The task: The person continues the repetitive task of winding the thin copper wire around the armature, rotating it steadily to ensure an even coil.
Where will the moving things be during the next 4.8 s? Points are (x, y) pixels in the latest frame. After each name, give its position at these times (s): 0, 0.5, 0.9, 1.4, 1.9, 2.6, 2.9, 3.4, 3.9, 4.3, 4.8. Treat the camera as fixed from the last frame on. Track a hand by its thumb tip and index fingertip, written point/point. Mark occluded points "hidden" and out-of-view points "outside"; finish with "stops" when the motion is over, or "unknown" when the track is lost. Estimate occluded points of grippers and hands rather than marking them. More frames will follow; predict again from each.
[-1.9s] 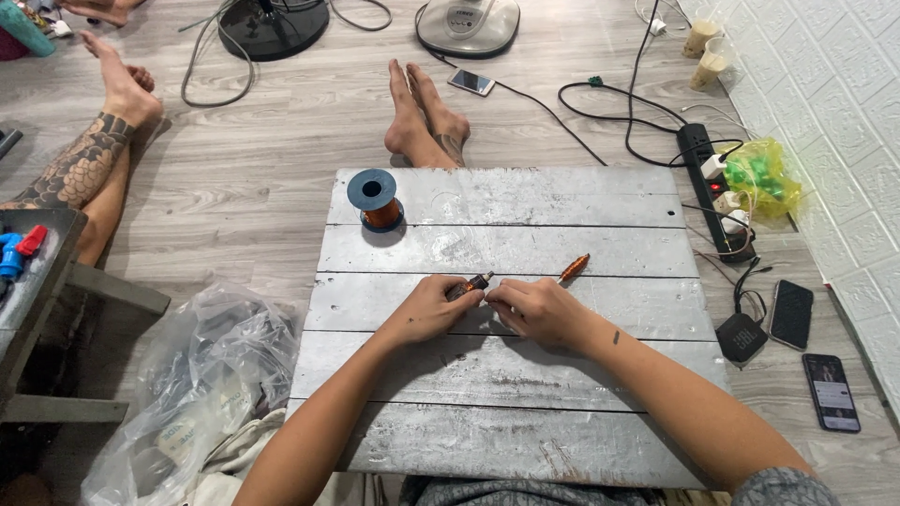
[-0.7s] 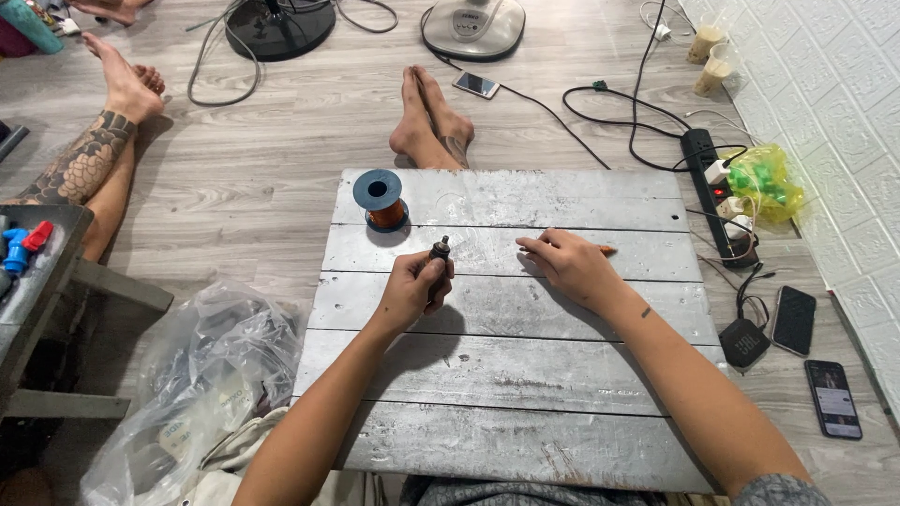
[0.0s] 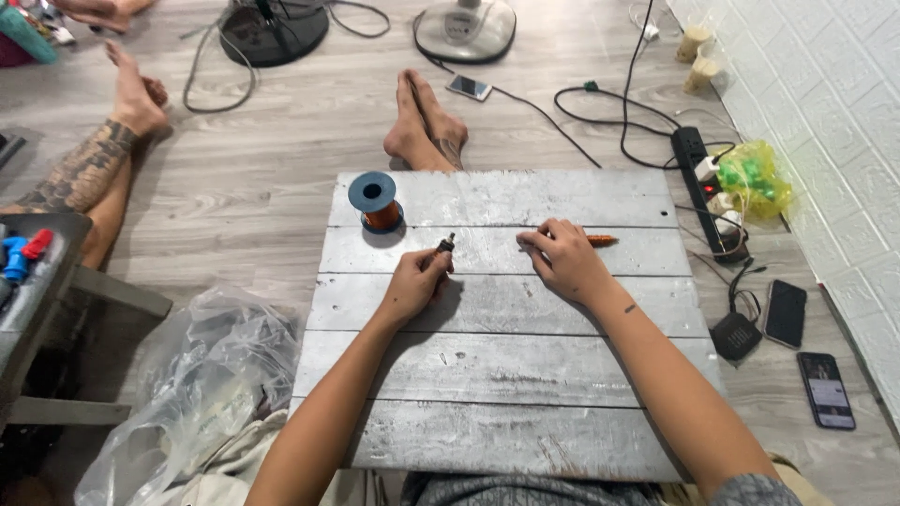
dark motor armature with copper windings: (439, 256) (455, 252) (451, 203) (433, 237) (441, 237) (450, 235) (464, 243) (471, 276) (465, 280) (476, 290) (460, 263)
slim rod wrapped with copper wire at both ends: (579, 240) (534, 256) (547, 214) stops
left hand: (452, 253)/(451, 276) (469, 254)/(455, 274) (469, 201)/(452, 228) (439, 230)/(441, 252) (451, 231)/(450, 254) (463, 230)/(462, 256) (474, 241)/(470, 265) (482, 293)/(465, 299) (478, 300)/(465, 300) (485, 307)/(464, 306) (479, 270)/(467, 273)
right hand: (528, 251)/(520, 239) (528, 266)/(518, 248) (549, 130)/(567, 41) (780, 97)/(764, 147) (659, 184)/(658, 207) (569, 205)/(571, 196) (485, 249)/(483, 259) (483, 256)/(484, 254) (488, 268)/(483, 265) (486, 268)/(485, 264) (484, 276)/(479, 274)

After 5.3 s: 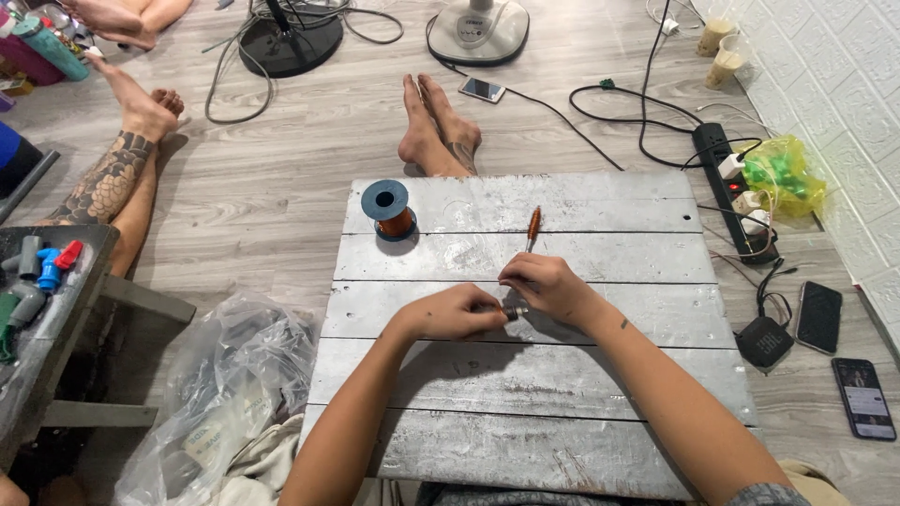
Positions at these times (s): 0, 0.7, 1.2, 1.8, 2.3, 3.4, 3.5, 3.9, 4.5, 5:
dark motor armature with copper windings: (496, 312) (470, 266) (483, 282) (440, 242) (374, 226) (419, 153) (433, 138) (453, 189) (494, 204) (457, 179)
slim rod wrapped with copper wire at both ends: (530, 247) (530, 247) (498, 249) (514, 257) (590, 243) (680, 256) stops
left hand: (507, 317)/(493, 331) (488, 266)/(478, 286) (501, 286)/(502, 293) (445, 236)/(453, 249) (373, 213)/(390, 224) (450, 158)/(440, 154) (460, 140)/(458, 138) (480, 203)/(471, 181) (509, 229)/(484, 218) (476, 202)/(456, 194)
right hand: (502, 278)/(499, 279) (497, 290)/(495, 284) (502, 275)/(489, 269) (516, 260)/(518, 255) (597, 248)/(594, 246) (503, 185)/(505, 140) (482, 175)/(488, 138) (508, 182)/(508, 178) (506, 181)/(501, 176) (499, 200)/(490, 201)

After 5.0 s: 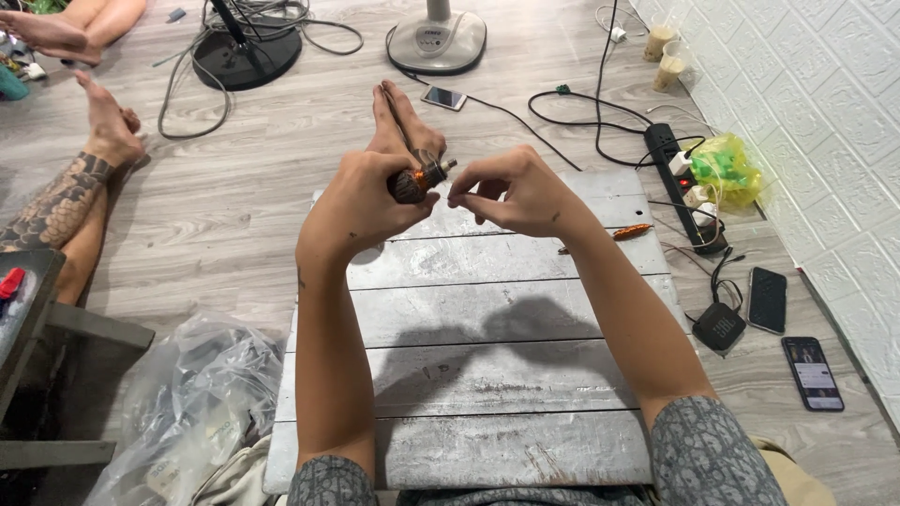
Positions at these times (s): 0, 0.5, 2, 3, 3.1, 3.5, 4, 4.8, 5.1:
dark motor armature with copper windings: (415, 181) (461, 216) (476, 298) (451, 270) (446, 266) (453, 277) (463, 291) (472, 318) (459, 291)
left hand: (435, 203)/(415, 196) (461, 241)/(446, 237) (475, 312)/(466, 290) (470, 285)/(458, 265) (464, 277)/(453, 260) (470, 290)/(460, 273) (470, 309)/(466, 287) (474, 336)/(471, 318) (471, 305)/(458, 294)
right hand: (456, 200)/(447, 201) (469, 184)/(466, 184) (491, 263)/(488, 262) (482, 270)/(477, 266) (484, 267)/(479, 266) (479, 274)/(477, 270) (475, 288)/(472, 287) (482, 276)/(480, 276) (481, 294)/(481, 294)

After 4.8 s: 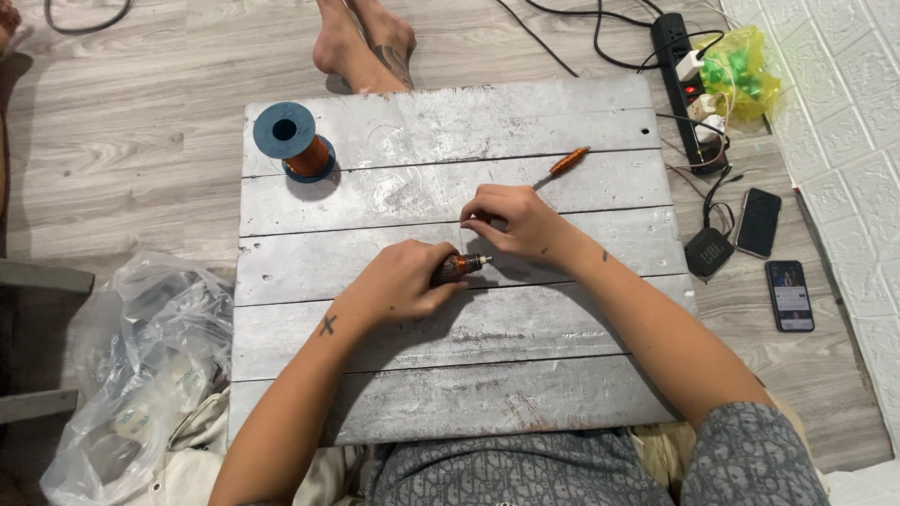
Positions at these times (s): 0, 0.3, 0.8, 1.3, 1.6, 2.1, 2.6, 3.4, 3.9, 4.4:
dark motor armature with copper windings: (453, 267) (437, 236) (423, 224) (343, 175) (226, 172) (161, 175) (383, 185) (436, 234) (426, 221) (458, 272)
slim rod wrapped with copper wire at both ends: (546, 180) (546, 180) (546, 180) (515, 173) (565, 153) (572, 138) (611, 183) stops
left hand: (456, 287)/(452, 265) (451, 253)/(437, 238) (442, 226)/(439, 225) (345, 165)/(361, 174) (208, 151)/(232, 151) (128, 159)/(154, 160) (402, 187)/(405, 183) (447, 240)/(443, 245) (439, 226)/(425, 235) (468, 280)/(459, 285)
right hand: (463, 220)/(461, 221) (463, 242)/(463, 241) (462, 235)/(462, 231) (494, 181)/(485, 175) (543, 152)/(527, 140) (577, 143)/(568, 132) (504, 166)/(502, 145) (465, 226)/(456, 224) (467, 242)/(460, 246) (464, 228)/(462, 227)

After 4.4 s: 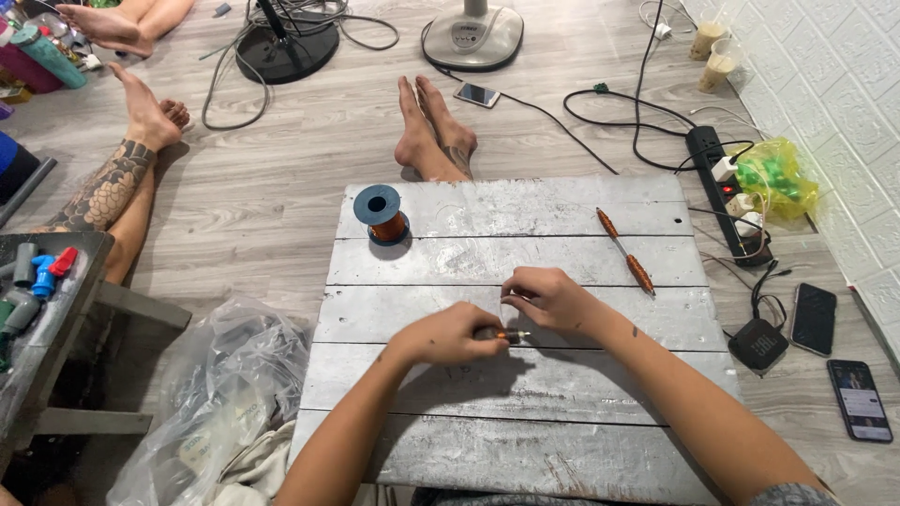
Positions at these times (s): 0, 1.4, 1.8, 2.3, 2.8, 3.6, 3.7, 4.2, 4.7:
dark motor armature with copper windings: (495, 336) (481, 318) (482, 301) (492, 335) (475, 294) (485, 340) (489, 347) (477, 306) (462, 285)
left hand: (504, 344)/(495, 350) (490, 339)/(485, 330) (488, 325)/(478, 313) (493, 354)/(486, 347) (488, 313)/(475, 309) (496, 362)/(488, 353) (495, 367)/(486, 360) (498, 319)/(488, 293) (479, 281)/(478, 283)
right hand: (503, 297)/(501, 295) (501, 302)/(498, 300) (500, 313)/(496, 312) (502, 302)/(499, 302) (501, 310)/(493, 304) (498, 306)/(498, 306) (497, 313)/(496, 311) (494, 314)/(496, 312) (507, 303)/(497, 294)

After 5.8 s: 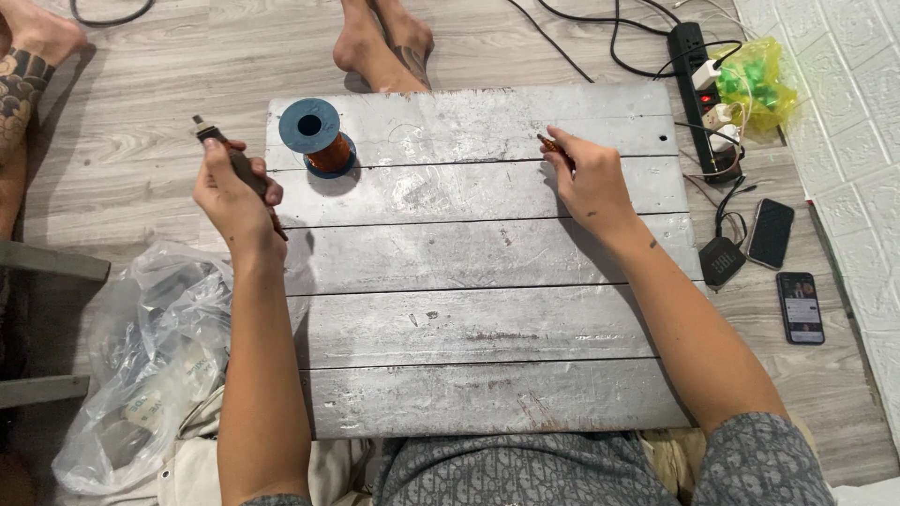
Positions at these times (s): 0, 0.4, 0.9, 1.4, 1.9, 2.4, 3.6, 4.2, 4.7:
dark motor armature with copper windings: (239, 166) (231, 164) (301, 152) (442, 222) (463, 257) (453, 243) (438, 230) (461, 258) (431, 223)
slim rod wrapped with copper wire at both ends: (560, 152) (570, 141) (605, 177) stops
left hand: (207, 140)/(240, 147) (201, 138)/(236, 150) (303, 145)/(321, 162) (462, 226)/(448, 217) (474, 270)/(458, 256) (462, 260)/(443, 241) (448, 251)/(439, 225) (452, 283)/(451, 256) (440, 242)/(431, 221)
right hand: (546, 153)/(544, 132) (562, 143)/(563, 128) (578, 155)/(574, 144) (459, 240)/(457, 226) (474, 239)/(475, 236) (479, 244)/(480, 249) (467, 243)/(463, 242) (471, 227)/(467, 228) (463, 245)/(459, 241)

